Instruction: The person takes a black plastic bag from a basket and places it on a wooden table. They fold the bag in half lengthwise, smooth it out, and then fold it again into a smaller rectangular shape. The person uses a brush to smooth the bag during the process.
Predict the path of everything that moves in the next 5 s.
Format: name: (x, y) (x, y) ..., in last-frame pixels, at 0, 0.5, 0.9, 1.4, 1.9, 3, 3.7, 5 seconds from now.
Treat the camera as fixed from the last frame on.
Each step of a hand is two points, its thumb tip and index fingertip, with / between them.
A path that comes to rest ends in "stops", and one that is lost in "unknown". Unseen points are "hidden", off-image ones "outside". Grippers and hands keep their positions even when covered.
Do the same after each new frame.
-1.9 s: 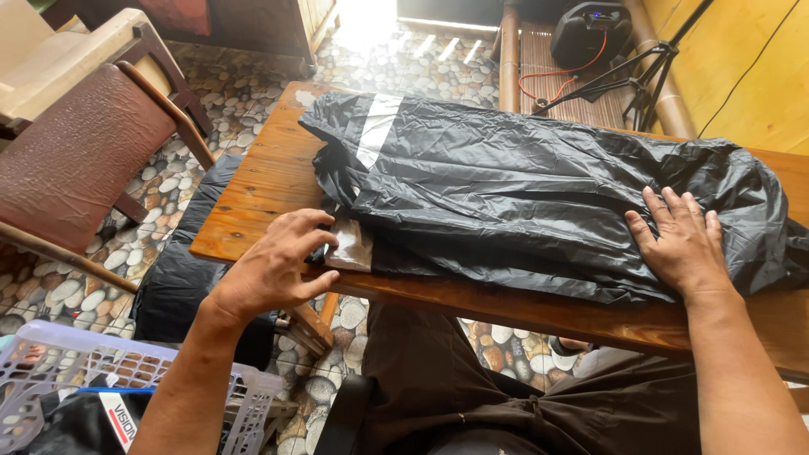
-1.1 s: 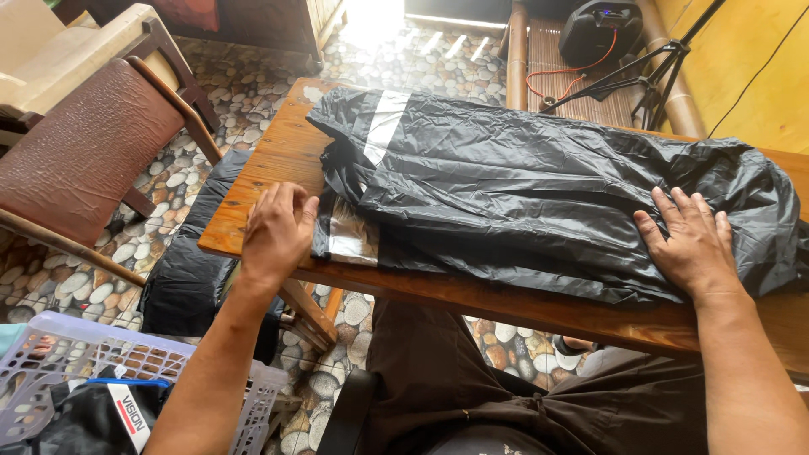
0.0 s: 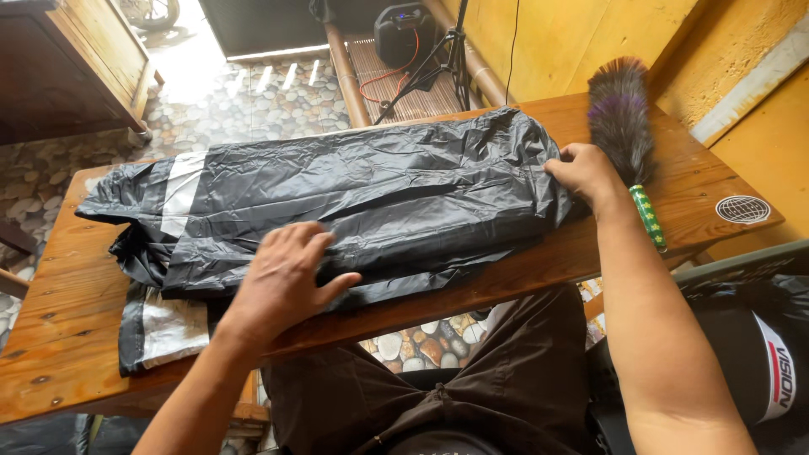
black plastic bag with silver stripe: (348, 215) (352, 214) (347, 217) (363, 220) (351, 224) (367, 211) (360, 203) (363, 223)
left hand: (351, 281)/(331, 243) (409, 272)/(416, 219) (359, 242)/(373, 211) (344, 231)/(354, 191) (234, 214)/(268, 185) (271, 252)/(287, 225) (282, 331)/(281, 261) (66, 336)/(67, 271)
right hand: (545, 165)/(551, 162) (555, 143)/(567, 127) (541, 155)/(559, 125) (493, 183)/(468, 172) (484, 169)/(470, 159) (399, 238)/(415, 228) (439, 285)/(402, 230) (466, 234)/(430, 219)

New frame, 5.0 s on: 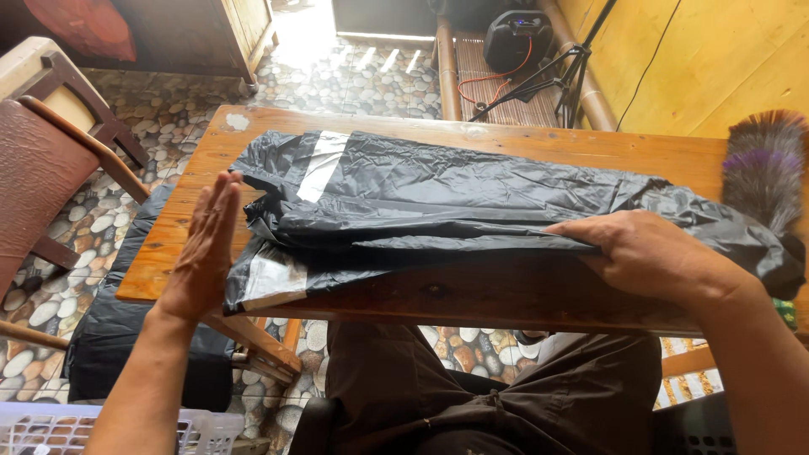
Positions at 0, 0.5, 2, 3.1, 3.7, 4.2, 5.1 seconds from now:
black plastic bag with silver stripe: (487, 215) (484, 215) (438, 213) (456, 226) (457, 227) (455, 227) (470, 226)
left hand: (207, 244)/(235, 189) (283, 228)/(293, 225) (350, 248)/(320, 199) (398, 172)/(369, 149) (366, 171)/(340, 149) (365, 173)/(339, 152) (359, 166)/(327, 146)
right hand: (583, 253)/(544, 228) (573, 241)/(558, 234) (590, 207)/(620, 191) (512, 186)/(525, 167) (591, 186)/(619, 178) (548, 167)/(564, 156) (519, 188)/(536, 167)

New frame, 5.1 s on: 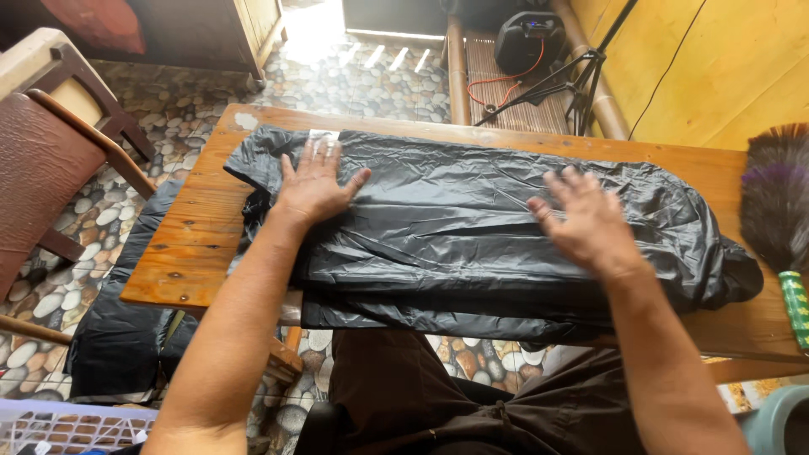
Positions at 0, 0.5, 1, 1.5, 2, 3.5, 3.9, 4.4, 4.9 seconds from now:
left hand: (368, 167)/(336, 144) (252, 151)/(217, 139) (253, 128)/(250, 131) (238, 130)/(235, 134) (220, 125)/(224, 126) (320, 325)/(316, 241) (298, 325)/(323, 262) (277, 273)/(310, 249) (269, 323)/(252, 232)
right hand: (532, 195)/(549, 173) (509, 230)/(524, 202) (510, 231)/(525, 203) (512, 231)/(526, 203) (513, 232)/(527, 203) (476, 352)/(469, 260) (505, 344)/(484, 280) (542, 326)/(520, 265) (615, 300)/(567, 251)

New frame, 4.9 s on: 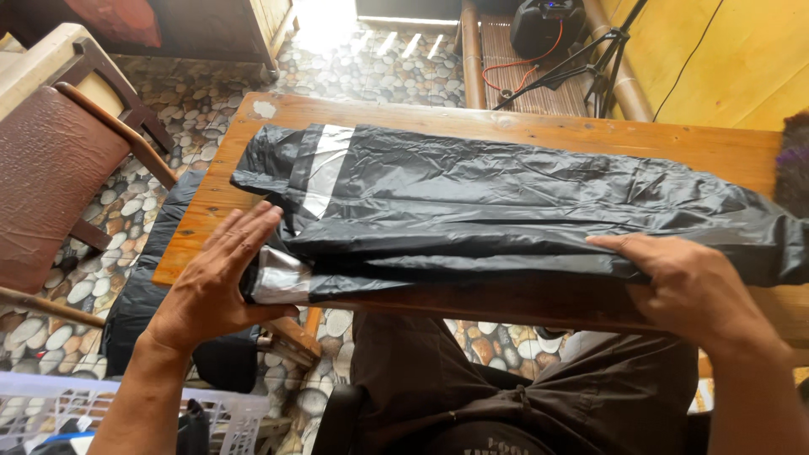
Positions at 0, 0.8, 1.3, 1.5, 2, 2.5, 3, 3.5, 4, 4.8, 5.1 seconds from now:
black plastic bag with silver stripe: (512, 217) (522, 218) (522, 216) (519, 198) (513, 209) (504, 219) (472, 220) (521, 234) (504, 206) (487, 206) (482, 205)
left hand: (296, 309)/(279, 219) (302, 252)/(320, 229) (297, 217)/(287, 221) (316, 199)/(304, 194) (327, 257)/(272, 108) (457, 235)/(453, 169) (439, 236)/(416, 232) (435, 209)/(404, 200) (450, 167)/(425, 159) (437, 166)/(414, 160) (437, 169)/(415, 160)
right hand: (645, 287)/(593, 237) (652, 258)/(627, 234) (641, 223)/(625, 205) (634, 200)/(636, 183) (633, 212)/(623, 198) (633, 231)/(634, 210) (724, 315)/(685, 246) (749, 255)/(730, 228) (700, 219)/(705, 229) (716, 182)/(731, 200) (765, 154)/(769, 182)

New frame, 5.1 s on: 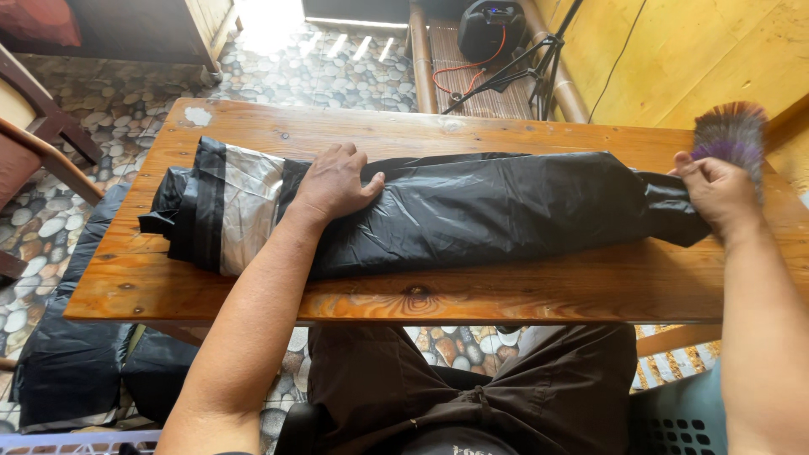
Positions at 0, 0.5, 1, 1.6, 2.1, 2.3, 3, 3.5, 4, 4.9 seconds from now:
black plastic bag with silver stripe: (430, 211) (433, 214) (430, 216) (437, 214) (424, 216) (417, 214) (429, 215) (437, 214) (443, 216) (447, 220)
left hand: (383, 176)/(360, 168) (383, 176)/(360, 169) (346, 173)/(324, 170) (316, 168)/(303, 163) (314, 168)/(300, 164) (313, 168)/(300, 164) (309, 163)/(300, 166) (311, 175)/(301, 164) (463, 188)/(436, 155) (448, 194)/(421, 169)
right hand: (677, 155)/(682, 180) (503, 180)/(511, 149) (496, 195)/(502, 170) (511, 187)/(506, 168) (539, 185)/(546, 174) (549, 181)/(546, 174) (564, 181)/(578, 174) (564, 181)/(578, 175) (567, 183)/(580, 176) (475, 190)/(485, 160)

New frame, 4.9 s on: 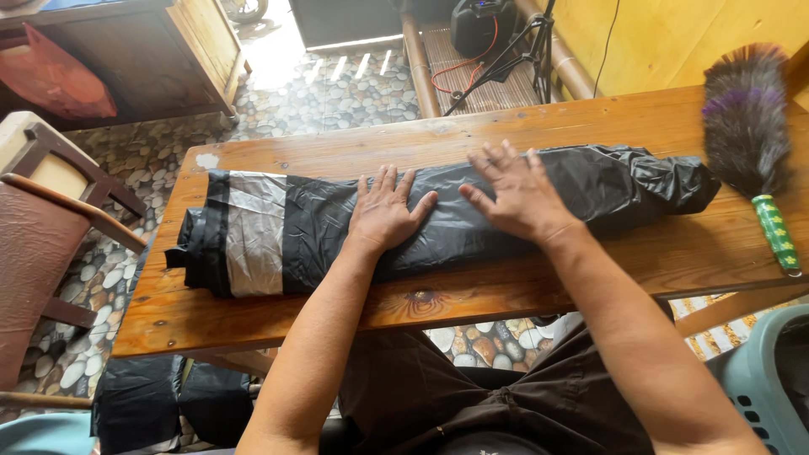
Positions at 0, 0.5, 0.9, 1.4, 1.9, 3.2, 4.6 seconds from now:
black plastic bag with silver stripe: (442, 217) (442, 216) (447, 216) (477, 194) (478, 191) (429, 194) (416, 201)
feather duster with green handle: (751, 154) (751, 154) (751, 154) (751, 154) (751, 154) (747, 111) (511, 213)
left hand: (437, 192)/(412, 173) (342, 206)/(315, 186) (308, 209)/(282, 189) (267, 197)/(221, 196) (263, 199)/(228, 165) (412, 170)/(396, 159) (406, 171)/(394, 162)
right hand: (462, 184)/(471, 153) (452, 201)/(461, 173) (454, 198)/(464, 170) (477, 184)/(490, 160) (474, 184)/(486, 159) (718, 138)/(739, 118) (597, 302)/(584, 248)

